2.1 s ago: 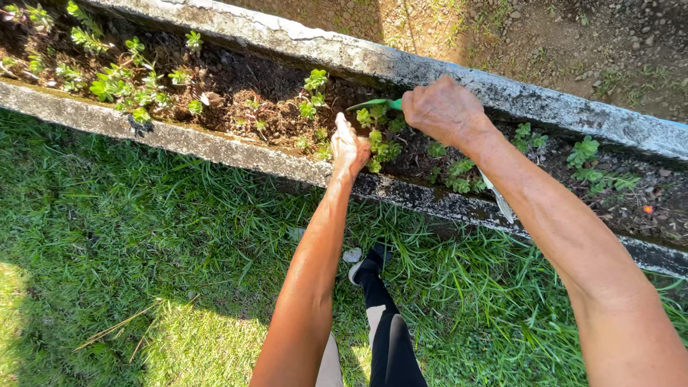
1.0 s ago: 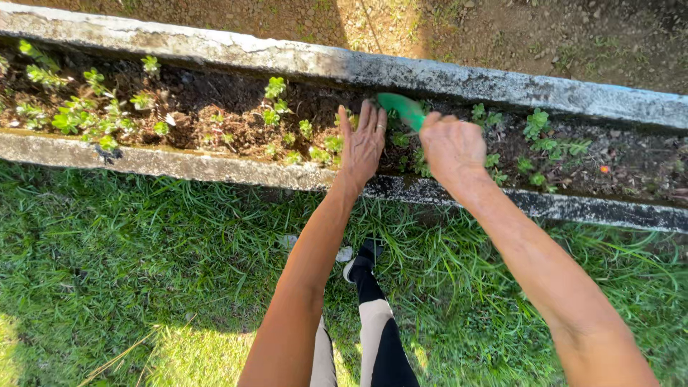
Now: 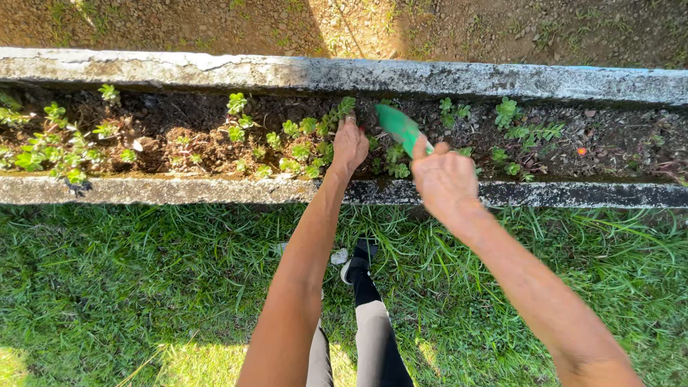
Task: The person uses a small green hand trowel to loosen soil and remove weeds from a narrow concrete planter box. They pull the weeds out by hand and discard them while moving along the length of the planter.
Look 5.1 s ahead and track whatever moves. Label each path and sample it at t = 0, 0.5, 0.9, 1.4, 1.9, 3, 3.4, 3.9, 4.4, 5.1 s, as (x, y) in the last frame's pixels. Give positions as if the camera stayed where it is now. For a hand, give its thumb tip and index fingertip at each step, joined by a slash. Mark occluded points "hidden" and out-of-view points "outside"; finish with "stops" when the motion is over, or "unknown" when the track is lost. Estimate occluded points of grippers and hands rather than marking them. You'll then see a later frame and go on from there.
green hand trowel: (405, 131) (397, 148) (438, 136) (428, 137) (416, 144) (452, 150) (515, 149) (535, 154) (436, 158) (422, 160)
white pruning shears: (428, 163) (428, 163) (428, 163) (428, 163) hidden (433, 169) (482, 161) (493, 171) (475, 166) (475, 166)
left hand: (358, 131)/(352, 116) (366, 134)/(358, 110) (371, 132)/(357, 109) (377, 138)/(359, 111) (370, 129)/(366, 110) (424, 165)/(427, 155) (464, 170)/(477, 157) (462, 169)/(483, 164) (367, 140)/(354, 122) (369, 148)/(361, 128)
right hand: (434, 168)/(430, 138) (429, 186)/(422, 154) (458, 161)/(457, 145) (446, 170)/(448, 146) (459, 193)/(445, 150) (478, 182)/(476, 168) (541, 189)/(539, 175) (556, 199)/(557, 178) (458, 177)/(454, 162) (460, 199)/(444, 164)

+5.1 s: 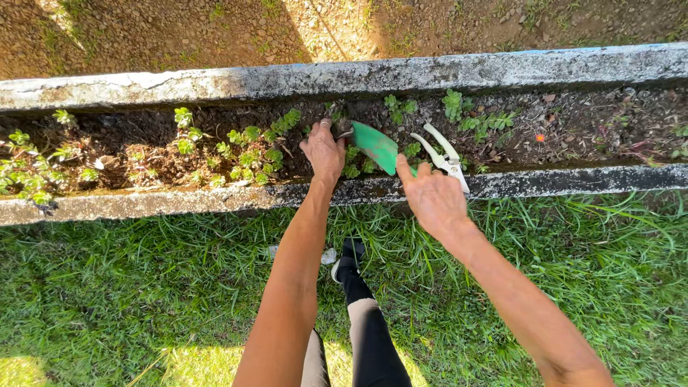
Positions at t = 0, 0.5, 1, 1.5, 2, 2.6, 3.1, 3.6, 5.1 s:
green hand trowel: (382, 149) (388, 156) (350, 157) (321, 165) (327, 169) (315, 171) (309, 166) (316, 157) (387, 145)
left hand: (340, 141)/(330, 122) (321, 162)/(317, 153) (287, 152)/(294, 138) (282, 151)/(291, 137) (274, 155)/(243, 146) (265, 153)/(265, 141) (250, 159)/(253, 157) (258, 161)/(253, 149) (338, 146)/(307, 127)
right hand: (422, 186)/(404, 152) (411, 169)/(409, 154) (390, 186)/(387, 155) (342, 162)/(344, 156) (350, 178)/(349, 170) (330, 169)/(333, 163) (337, 166)/(339, 160) (343, 171)/(335, 158) (419, 165)/(414, 144)

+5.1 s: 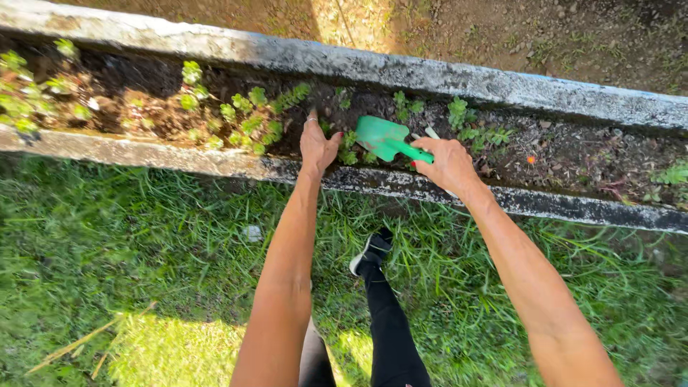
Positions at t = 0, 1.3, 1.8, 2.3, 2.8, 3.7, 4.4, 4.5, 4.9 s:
green hand trowel: (389, 141) (419, 141) (412, 150) (396, 148) (400, 152) (349, 140) (442, 145) (448, 148) (430, 149)
left hand: (341, 134)/(314, 110) (362, 152)/(368, 145) (360, 152)/(365, 142) (362, 152)/(359, 122) (314, 139)/(310, 133) (318, 151)/(315, 140) (372, 139)/(368, 123) (374, 139)/(368, 119) (388, 136)/(374, 107)
right hand: (417, 165)/(415, 145) (453, 152)/(452, 149) (440, 172)/(438, 153) (415, 176)/(417, 160) (423, 166)/(423, 148) (390, 167)/(382, 148) (471, 172)/(473, 152) (478, 173)/(479, 154) (454, 169)/(454, 157)

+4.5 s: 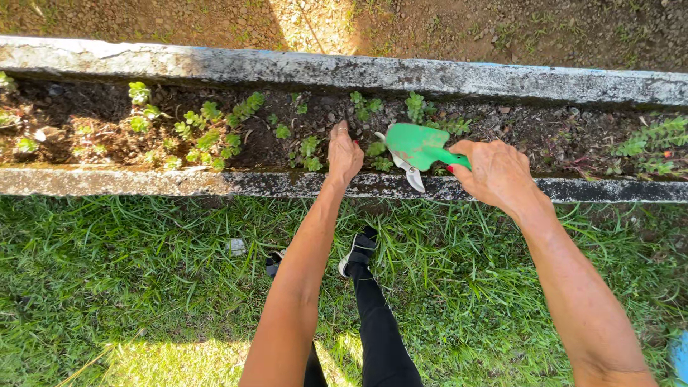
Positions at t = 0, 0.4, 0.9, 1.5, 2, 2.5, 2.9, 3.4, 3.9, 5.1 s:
green hand trowel: (423, 147) (406, 149) (421, 138) (431, 149) (441, 143) (498, 148) (494, 150) (432, 145) (415, 142) (429, 149)
white pruning shears: (405, 164) (405, 164) (405, 164) (415, 168) (414, 160) (490, 191) (506, 166) stops
left hand: (350, 142)/(342, 122) (364, 137)/(347, 110) (365, 128)/(356, 112) (407, 159)/(386, 148) (395, 158)/(391, 158) (454, 179)/(454, 182) (437, 158)/(435, 161) (360, 130)/(341, 107) (385, 130)/(352, 106) (369, 135)/(366, 119)
right hand: (454, 170)/(453, 150) (432, 167)/(430, 154) (446, 170)/(448, 155) (453, 174)/(454, 158) (466, 173)/(465, 154) (518, 179)/(521, 162) (517, 188)/(519, 169) (451, 183)/(451, 161) (440, 192)/(430, 159) (453, 184)/(452, 163)

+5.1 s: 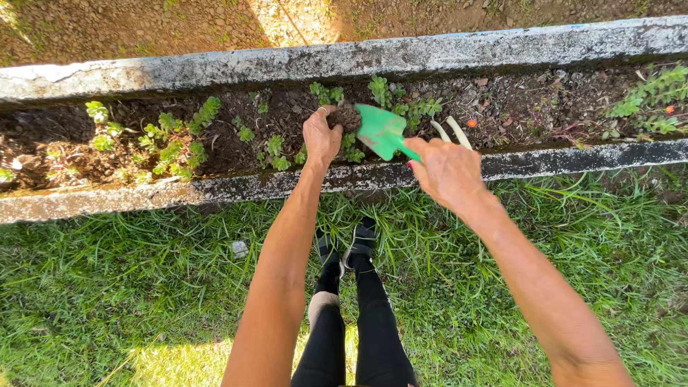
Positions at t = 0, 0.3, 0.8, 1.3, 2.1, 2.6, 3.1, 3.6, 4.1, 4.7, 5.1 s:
green hand trowel: (385, 133) (400, 149) (386, 154) (394, 147) (383, 159) (443, 111) (443, 105) (437, 111) (442, 108) (447, 113) (434, 121)
left hand: (336, 128)/(331, 112) (333, 153)/(321, 127) (349, 159)/(322, 127) (346, 142)/(328, 125) (347, 139)/(333, 122) (365, 130)/(357, 120) (354, 126)/(345, 114) (366, 130)/(347, 108) (365, 136)/(349, 107) (364, 136)/(347, 118) (373, 140)/(353, 120)
right hand: (414, 166)/(410, 145) (423, 160)/(418, 143) (413, 162)/(406, 154) (421, 166)/(423, 153) (410, 159)/(405, 159) (484, 144)/(481, 116) (480, 132)/(473, 115) (469, 140)/(461, 115) (485, 136)/(474, 111) (476, 135)/(476, 122) (463, 145)/(462, 130)

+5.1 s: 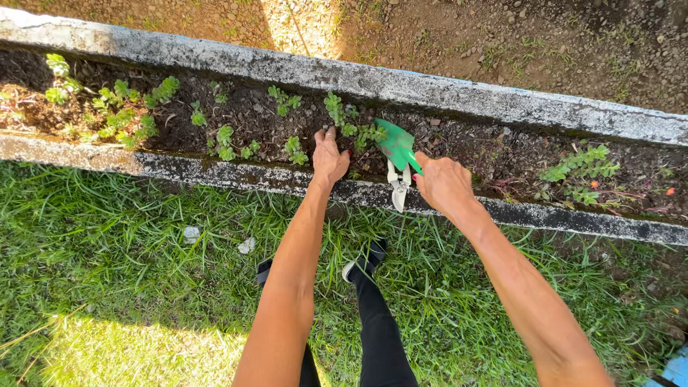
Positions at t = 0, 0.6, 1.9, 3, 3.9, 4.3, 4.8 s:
green hand trowel: (398, 146) (426, 158) (483, 155) (396, 163) (407, 161) (417, 170) (408, 168)
white pruning shears: (399, 183) (399, 183) (496, 188) (485, 189) stops
left hand: (344, 152)/(329, 128) (376, 163)/(381, 147) (439, 167)/(442, 168) (367, 158)/(366, 143) (365, 157)/(367, 148) (353, 154)/(356, 147) (369, 149)/(355, 140)
right hand: (419, 176)/(422, 161) (455, 186)/(455, 163) (501, 195)/(508, 177) (413, 201)/(412, 177) (417, 198)/(424, 171) (445, 198)/(443, 176) (431, 181)/(427, 175)

